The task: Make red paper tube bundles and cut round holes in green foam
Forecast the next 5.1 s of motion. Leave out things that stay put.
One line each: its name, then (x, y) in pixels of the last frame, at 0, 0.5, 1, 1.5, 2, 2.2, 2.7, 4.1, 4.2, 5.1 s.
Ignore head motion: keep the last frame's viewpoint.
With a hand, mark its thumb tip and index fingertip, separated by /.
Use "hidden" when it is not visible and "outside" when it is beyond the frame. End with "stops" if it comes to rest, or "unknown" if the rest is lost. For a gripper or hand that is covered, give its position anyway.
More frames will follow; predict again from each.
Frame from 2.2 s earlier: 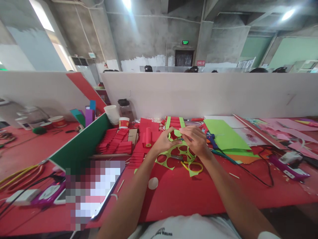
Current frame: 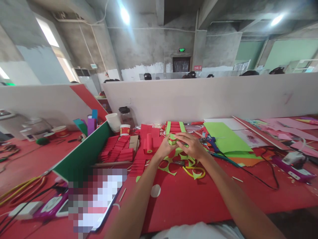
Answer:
red paper tube with green band: (172, 139) (174, 141) (158, 130) (164, 136) hidden hidden hidden hidden hidden hidden
green foam sheet with round holes: (180, 162) (180, 162) (179, 160) (182, 162) (182, 161) (182, 162) (187, 170) (184, 175) (187, 177) (182, 172)
small green foam disc: (172, 137) hidden hidden hidden hidden hidden (188, 155) (187, 153) (186, 154) hidden
left hand: (180, 144)/(179, 137) (183, 147)/(182, 140) (166, 129)/(165, 130) (166, 142)/(162, 132) (167, 147)/(165, 132) (166, 146)/(163, 131) (167, 149)/(169, 136) (184, 154)/(182, 149) (185, 156)/(184, 150) (185, 156)/(182, 148)
right hand: (179, 143)/(173, 136) (180, 140)/(176, 138) (182, 145)/(179, 146) (184, 155)/(180, 157) (184, 154)/(178, 157) (185, 155)/(179, 158) (190, 152)/(184, 157) (186, 152)/(184, 155) (186, 152)/(182, 155) (183, 154)/(179, 148)

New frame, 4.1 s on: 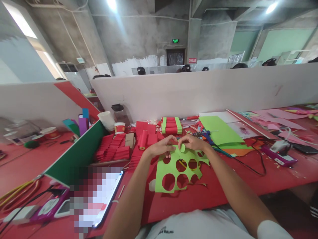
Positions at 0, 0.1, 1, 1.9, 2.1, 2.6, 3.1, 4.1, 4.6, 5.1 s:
green foam sheet with round holes: (179, 169) (182, 170) (178, 166) (178, 165) (179, 165) (180, 167) (185, 169) (181, 157) (175, 156) (179, 151)
small green foam disc: (183, 148) (182, 148) hidden (177, 142) (176, 145) hidden hidden hidden hidden hidden
left hand: (179, 149)/(178, 144) (180, 151)/(179, 145) (181, 150)/(178, 144) (175, 146)/(175, 144) (175, 146)/(176, 144) (179, 147)/(176, 145) (174, 140)/(172, 140) (154, 130)/(156, 121) (152, 124)/(159, 118) (169, 140)/(175, 140)
right hand: (181, 147)/(179, 150) (181, 147)/(178, 150) (178, 149)/(175, 143) (181, 143)/(179, 143) (181, 145)/(179, 146) (182, 148)/(179, 148) (184, 152)/(183, 145) (180, 143)/(178, 141) (174, 142)/(172, 140) (178, 143)/(177, 145)

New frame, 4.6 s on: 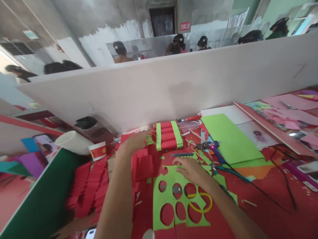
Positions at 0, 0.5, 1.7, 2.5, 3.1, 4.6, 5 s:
green foam sheet with round holes: (180, 196) (184, 186) (185, 198) (186, 193) stops
left hand: (144, 143)/(152, 131) (170, 171)/(177, 165) (168, 182)/(169, 170) (176, 187)/(176, 186) (176, 185)/(176, 186) (179, 188)/(176, 181) (178, 189)/(177, 180)
right hand: (177, 169)/(173, 165) (181, 167)/(179, 168) (178, 170)/(175, 167) stops

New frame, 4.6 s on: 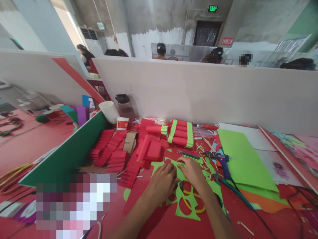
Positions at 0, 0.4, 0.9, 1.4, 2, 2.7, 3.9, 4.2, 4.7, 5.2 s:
gray pen-shaped craft knife: (188, 155) (188, 155) (188, 155) (188, 155) (183, 152) (190, 154) (193, 166) (193, 166) (190, 161) (191, 164)
right hand: (179, 165)/(177, 162) (180, 166)/(177, 162) (185, 166)/(182, 164) (188, 159)/(187, 156) (191, 156)/(183, 149) (188, 156)/(191, 153) (187, 156)/(189, 161) (185, 159)/(190, 163) (186, 155)/(183, 154) (180, 161)/(180, 162)

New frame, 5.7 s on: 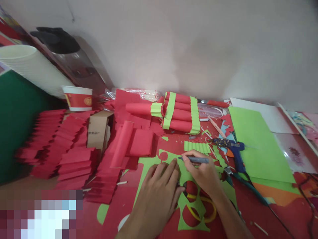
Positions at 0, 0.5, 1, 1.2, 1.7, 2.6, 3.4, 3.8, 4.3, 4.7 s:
gray pen-shaped craft knife: (195, 160) (195, 160) (196, 161) (196, 160) (195, 161) (193, 162) (191, 164) stops
left hand: (182, 186)/(181, 170) (182, 186)/(181, 171) (182, 186)/(181, 170) (182, 186)/(181, 170) (182, 186)/(180, 174) (164, 179)/(174, 170) (163, 173)/(169, 171) (163, 172)/(169, 170) (160, 174)/(170, 169) (160, 175)/(169, 169)
right hand: (184, 158)/(183, 160) (185, 159)/(185, 164) (185, 160)/(187, 166) (186, 159)/(186, 165) (184, 161)/(186, 167) (184, 164)/(186, 169) (182, 166)/(183, 171) (181, 167)/(183, 172) (180, 168)/(180, 171) (179, 168)/(177, 170)

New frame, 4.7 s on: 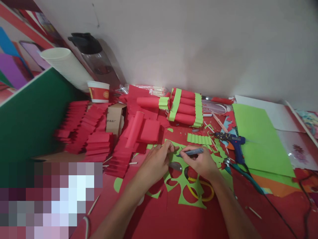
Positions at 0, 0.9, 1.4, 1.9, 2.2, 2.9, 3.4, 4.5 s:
left hand: (165, 159)/(173, 154) (165, 158)/(172, 153) (164, 158)/(172, 153) (170, 159)/(175, 155) (179, 166)/(183, 158) (179, 175)/(182, 164) stops
right hand: (182, 154)/(180, 156) (180, 156)/(176, 153) (180, 155)/(177, 154) (187, 151)/(183, 153) (186, 151)/(184, 153) (183, 147)/(183, 148) (181, 149)/(182, 153) (181, 148)/(182, 150)

